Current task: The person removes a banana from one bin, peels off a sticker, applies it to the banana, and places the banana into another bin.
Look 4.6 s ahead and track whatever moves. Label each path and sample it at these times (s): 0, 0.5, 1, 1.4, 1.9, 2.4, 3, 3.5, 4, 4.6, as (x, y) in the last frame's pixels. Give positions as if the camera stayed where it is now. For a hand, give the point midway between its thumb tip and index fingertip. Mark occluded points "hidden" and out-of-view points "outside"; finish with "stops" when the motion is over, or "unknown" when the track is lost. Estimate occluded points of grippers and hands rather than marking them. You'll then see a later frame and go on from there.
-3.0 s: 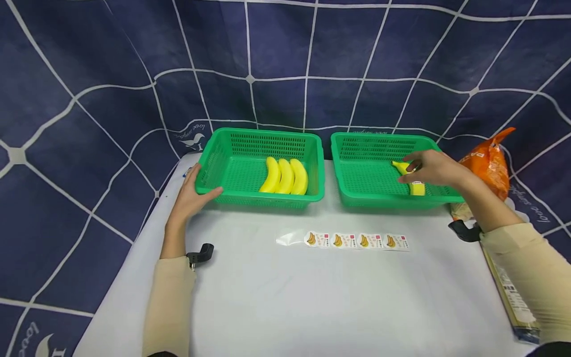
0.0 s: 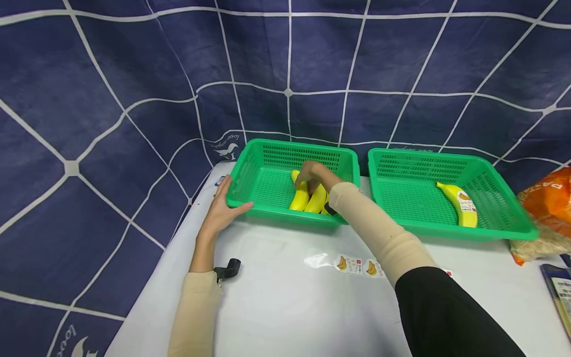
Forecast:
yellow banana: (301, 192) (299, 192) (299, 187) (300, 174) (314, 162) (334, 175) (359, 241) (370, 301) (370, 320) (369, 324)
right hand: (296, 181) (296, 182) (297, 180) (299, 165) (314, 152) (330, 165) (357, 234) (368, 294) (369, 315) (369, 319)

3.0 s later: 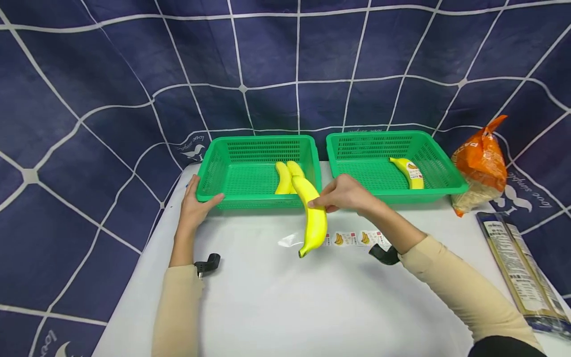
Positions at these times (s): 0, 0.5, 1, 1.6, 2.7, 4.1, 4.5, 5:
yellow banana: (315, 213) (331, 266) (334, 284) stops
right hand: (311, 207) (327, 259) (330, 278) (332, 281) (326, 245) (309, 240) (305, 241) (300, 242)

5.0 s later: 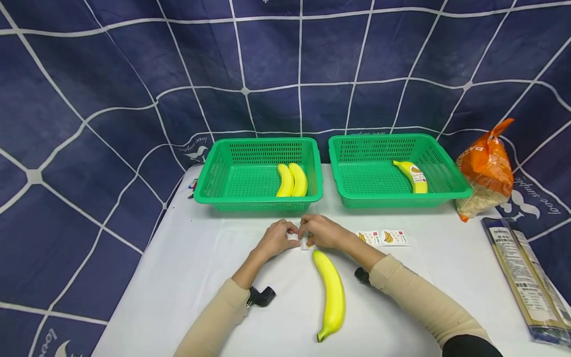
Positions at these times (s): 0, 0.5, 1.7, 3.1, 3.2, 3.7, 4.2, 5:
white sticker with banana picture: (310, 243) (307, 243) (316, 244) (336, 232) (336, 233) (342, 251) (340, 267) (335, 280)
left hand: (296, 242) (296, 242) (300, 244) (299, 239) (299, 238) (315, 257) (322, 280) unknown
right hand: (300, 245) (301, 248) (307, 244) (334, 222) (334, 223) (336, 239) (334, 256) (328, 267)

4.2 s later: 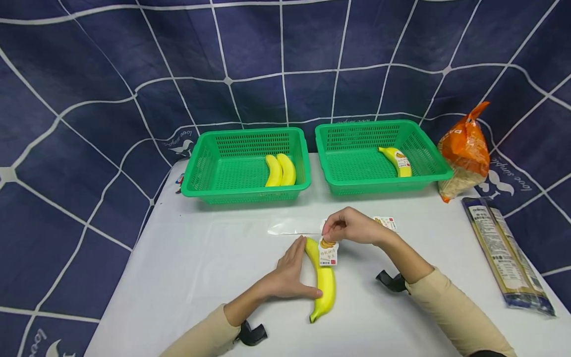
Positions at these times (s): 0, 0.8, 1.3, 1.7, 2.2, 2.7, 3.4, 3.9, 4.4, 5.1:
white sticker with banana picture: (328, 252) (324, 264) stops
right hand: (323, 242) (317, 254) (317, 254) (317, 255) (317, 254) (318, 254) (319, 254) (332, 260) stops

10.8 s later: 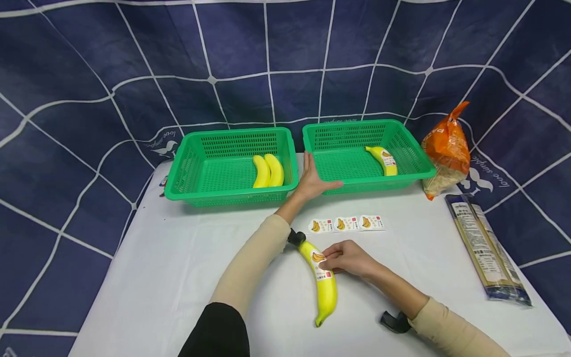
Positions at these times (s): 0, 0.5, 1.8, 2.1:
yellow banana: (325, 279) (335, 271) (382, 167) (384, 141)
white sticker with banana picture: (321, 265) (330, 258) (378, 156) (381, 131)
right hand: (318, 266) (328, 259) (378, 153) (379, 130)

